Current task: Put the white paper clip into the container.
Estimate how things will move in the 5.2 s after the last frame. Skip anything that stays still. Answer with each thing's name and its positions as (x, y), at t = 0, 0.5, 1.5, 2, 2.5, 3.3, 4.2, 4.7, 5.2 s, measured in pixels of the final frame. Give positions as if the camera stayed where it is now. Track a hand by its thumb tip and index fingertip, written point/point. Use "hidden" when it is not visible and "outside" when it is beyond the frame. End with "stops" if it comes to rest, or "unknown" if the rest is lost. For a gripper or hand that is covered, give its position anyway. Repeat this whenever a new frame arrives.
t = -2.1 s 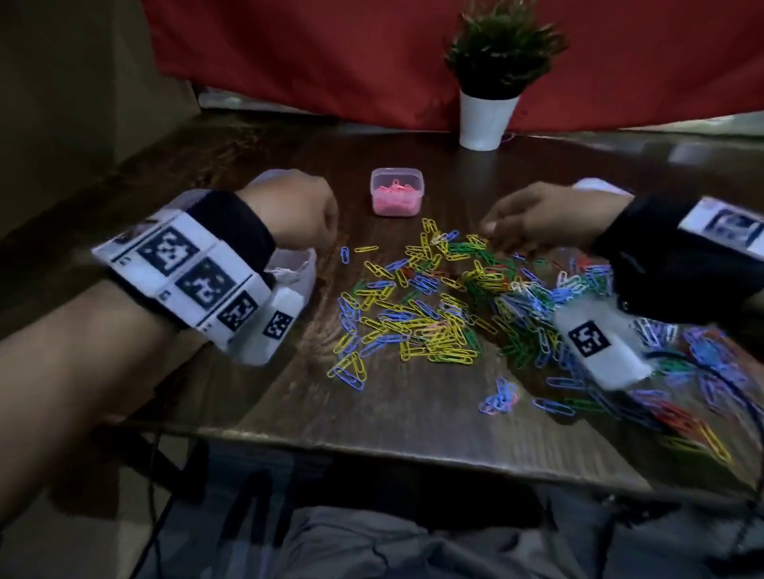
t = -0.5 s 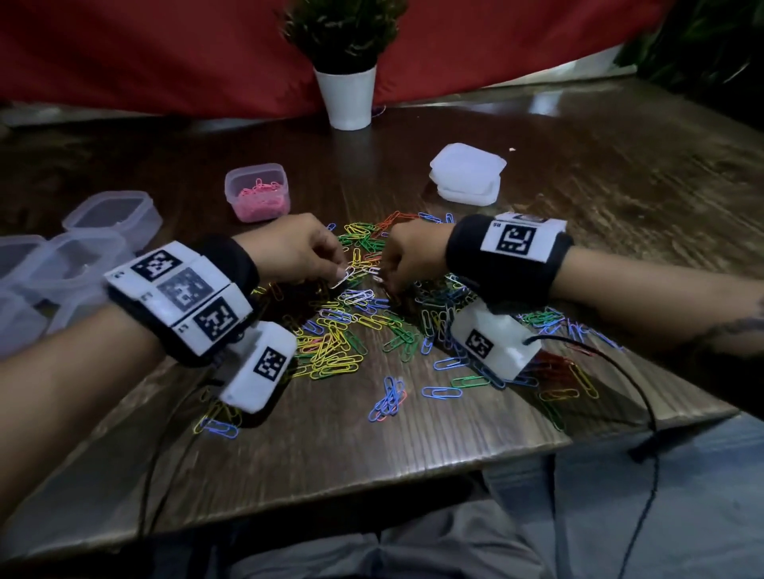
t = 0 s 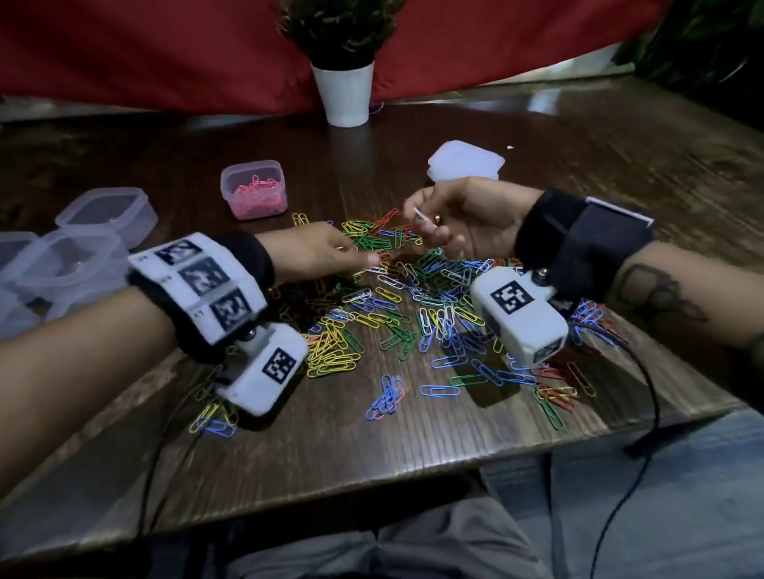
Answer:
small bunch of white paper clips: hidden hidden hidden hidden hidden hidden (351, 255) (337, 250) (296, 260)
white paper clip: (423, 216) hidden hidden (428, 241) hidden hidden hidden (352, 217) hidden
white paper clip: hidden hidden hidden hidden hidden hidden (388, 235) (372, 342) (372, 342)
left hand: (382, 262)/(347, 280) (345, 276)/(350, 272) (363, 236)/(333, 250) (349, 223)/(333, 243) (338, 256)/(356, 267) (364, 240)/(361, 247) (367, 234)/(364, 245) (335, 192)/(356, 230) (312, 238)/(344, 221)
right hand: (414, 214)/(410, 212) (380, 282)/(385, 275) (388, 288)/(392, 270) (413, 237)/(404, 245) (408, 243)/(400, 254) (392, 278)/(415, 264) (377, 211)/(397, 212) (354, 215)/(350, 218) (375, 310)/(373, 315)

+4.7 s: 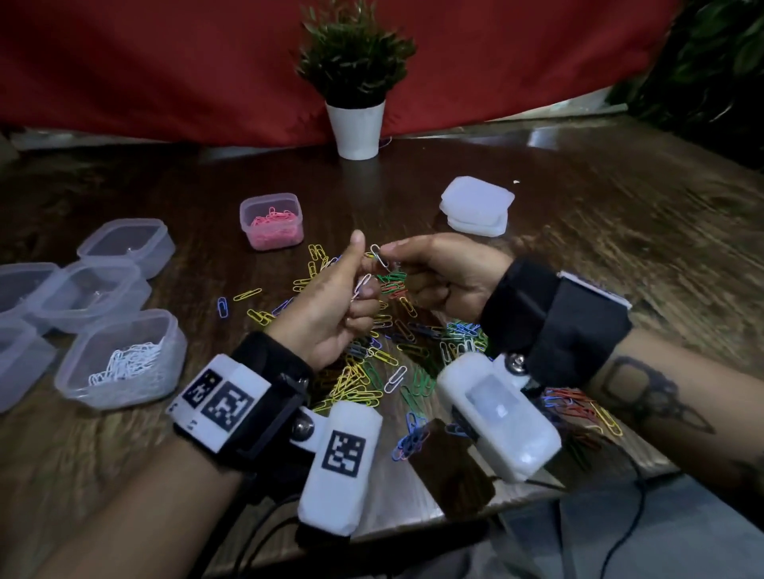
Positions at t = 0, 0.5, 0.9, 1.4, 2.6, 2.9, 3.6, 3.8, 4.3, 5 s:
small bunch of white paper clips: (361, 285) (323, 296) (326, 299) (328, 301) hidden hidden hidden hidden hidden hidden
white paper clip: (395, 378) (395, 378) (395, 378) (384, 363) hidden hidden hidden hidden hidden hidden
left hand: (360, 229)/(380, 266) (339, 275)/(369, 258) (318, 259)/(369, 259) (314, 258)/(370, 260) (152, 323)/(143, 348) (173, 278)/(167, 297) (439, 359)/(451, 331) (492, 325)/(499, 309) (513, 317)/(524, 290) (504, 302)/(516, 288)
right hand: (378, 251)/(376, 255) (398, 346)/(395, 350) (394, 374)/(400, 368) (387, 366)/(393, 363) (331, 287)/(314, 294) (493, 285)/(491, 299) (593, 372)/(558, 338) (570, 316)/(543, 297) (527, 310)/(520, 298) (571, 298)/(573, 277)

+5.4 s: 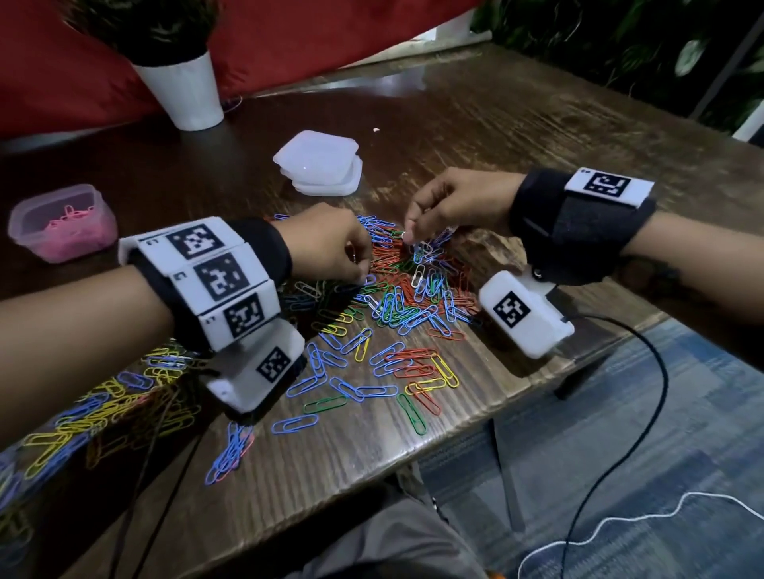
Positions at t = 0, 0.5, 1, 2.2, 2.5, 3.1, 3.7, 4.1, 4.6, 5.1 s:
bunch of white paper clips: hidden hidden hidden (320, 250) (292, 240) (277, 248) (256, 256) (238, 258) (250, 268) (269, 268)
white paper clip: hidden hidden hidden hidden hidden hidden hidden hidden (310, 225) (255, 219)
left hand: (365, 275)/(364, 274) (342, 236)/(349, 230) (364, 281)/(375, 277) (299, 204)/(338, 209) (269, 195)/(323, 188) (234, 196)/(307, 194) (260, 237)/(270, 189) (232, 222)/(237, 191) (231, 229)/(259, 205) (238, 217)/(273, 206)
right hand: (403, 244)/(406, 240) (427, 203)/(422, 198) (413, 283)/(406, 277) (310, 212)/(313, 214) (283, 168)/(270, 185) (282, 238)/(288, 232) (334, 210)/(326, 207) (341, 264)/(334, 260) (327, 238)/(316, 221) (276, 234)/(261, 228)

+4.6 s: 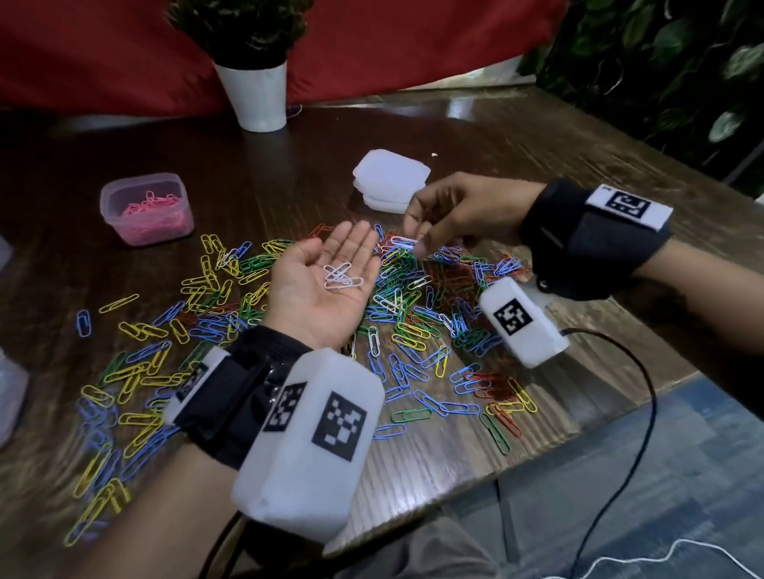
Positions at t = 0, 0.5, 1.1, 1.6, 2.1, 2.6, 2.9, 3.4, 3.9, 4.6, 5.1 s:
bunch of white paper clips: (341, 276) (364, 279) (367, 278) (338, 273) (335, 279) (324, 268) (324, 267) (323, 273) (305, 261) hidden hidden
white paper clip: (403, 242) (362, 232) hidden hidden hidden hidden hidden hidden hidden hidden hidden
left hand: (329, 237)/(362, 218) (339, 227)/(382, 222) (332, 232)/(384, 224) (315, 238)/(353, 216) (308, 244)/(360, 223) (297, 234)/(323, 220) (296, 234)/(312, 225) (296, 239)/(330, 221) (279, 233)/(295, 218) (319, 179)/(316, 223) (349, 331)/(350, 298)
right hand: (416, 257)/(412, 240) (374, 248)/(371, 241) (352, 258)/(357, 254) (462, 259)/(457, 257) (424, 268)/(422, 278) (407, 266)/(397, 265) (404, 307)/(394, 294) (372, 260)/(385, 247) (366, 302)/(375, 288) (418, 278)/(416, 269) (370, 339)/(351, 330)

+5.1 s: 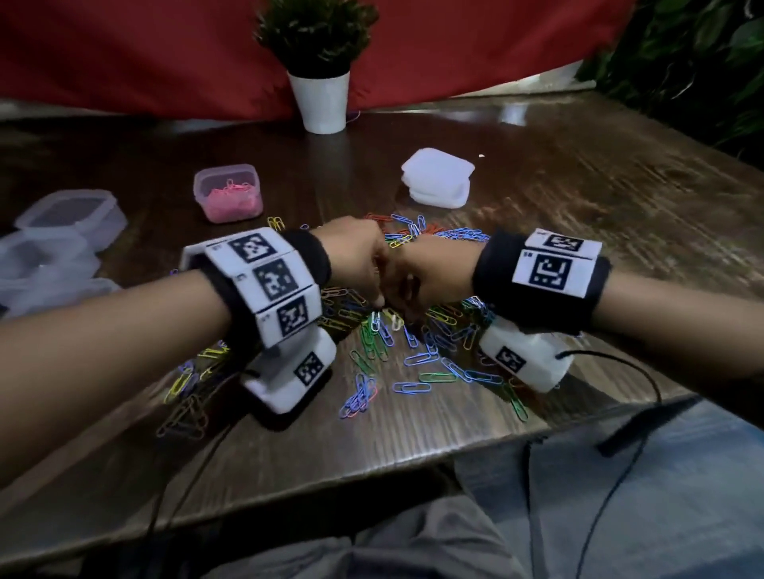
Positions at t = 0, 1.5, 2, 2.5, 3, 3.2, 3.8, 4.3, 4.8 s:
bunch of white paper clips: hidden hidden (328, 277) (328, 281) hidden hidden hidden (253, 280) hidden
white paper clip: hidden hidden (416, 305) (418, 300) (420, 294) (427, 291) hidden hidden hidden
left hand: (387, 303)/(390, 277) (375, 210)/(399, 256) (335, 240)/(333, 247) (315, 227)/(378, 242) (395, 304)/(368, 303) (384, 317)/(361, 304) (313, 237)/(327, 221) (265, 245)/(262, 243) (317, 293)/(323, 283)
right hand: (406, 313)/(389, 304) (407, 259)/(414, 243) (446, 276)/(445, 271) (400, 302)/(395, 285) (412, 285)/(414, 283) (421, 281)/(424, 279) (413, 311)/(420, 298) (319, 229)/(316, 226) (334, 293)/(333, 279)

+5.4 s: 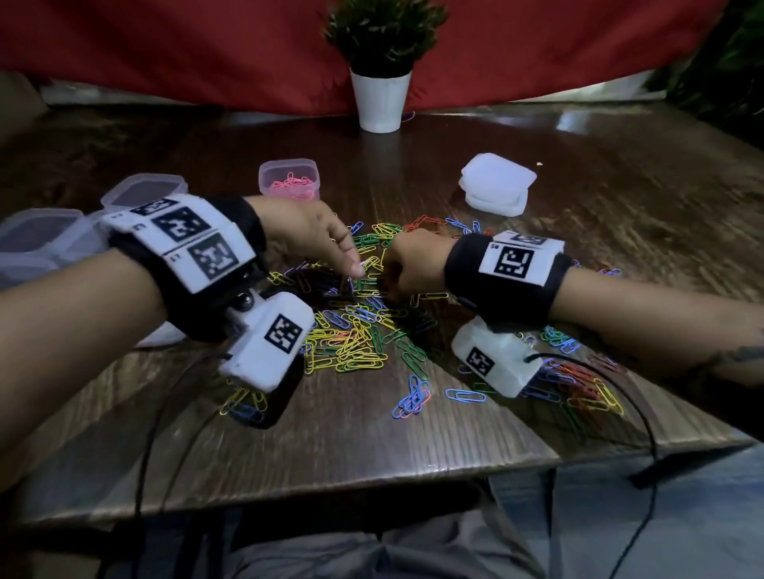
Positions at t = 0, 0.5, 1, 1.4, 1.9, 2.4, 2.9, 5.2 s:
bunch of white paper clips: hidden hidden (292, 252) (257, 326) (258, 306) (314, 317) (336, 329) hidden
left hand: (360, 277)/(355, 271) (344, 249)/(352, 235) (319, 227)/(305, 236) (258, 286)/(231, 287) (255, 271)/(230, 280) (297, 271)/(333, 256) (326, 280)/(352, 272) unknown
right hand: (388, 288)/(387, 277) (384, 231)/(379, 228) (348, 183)/(380, 194) (368, 321)/(374, 317) (370, 310)/(382, 307) (361, 275)/(361, 273) (369, 283)/(364, 284) (401, 238)/(385, 236)

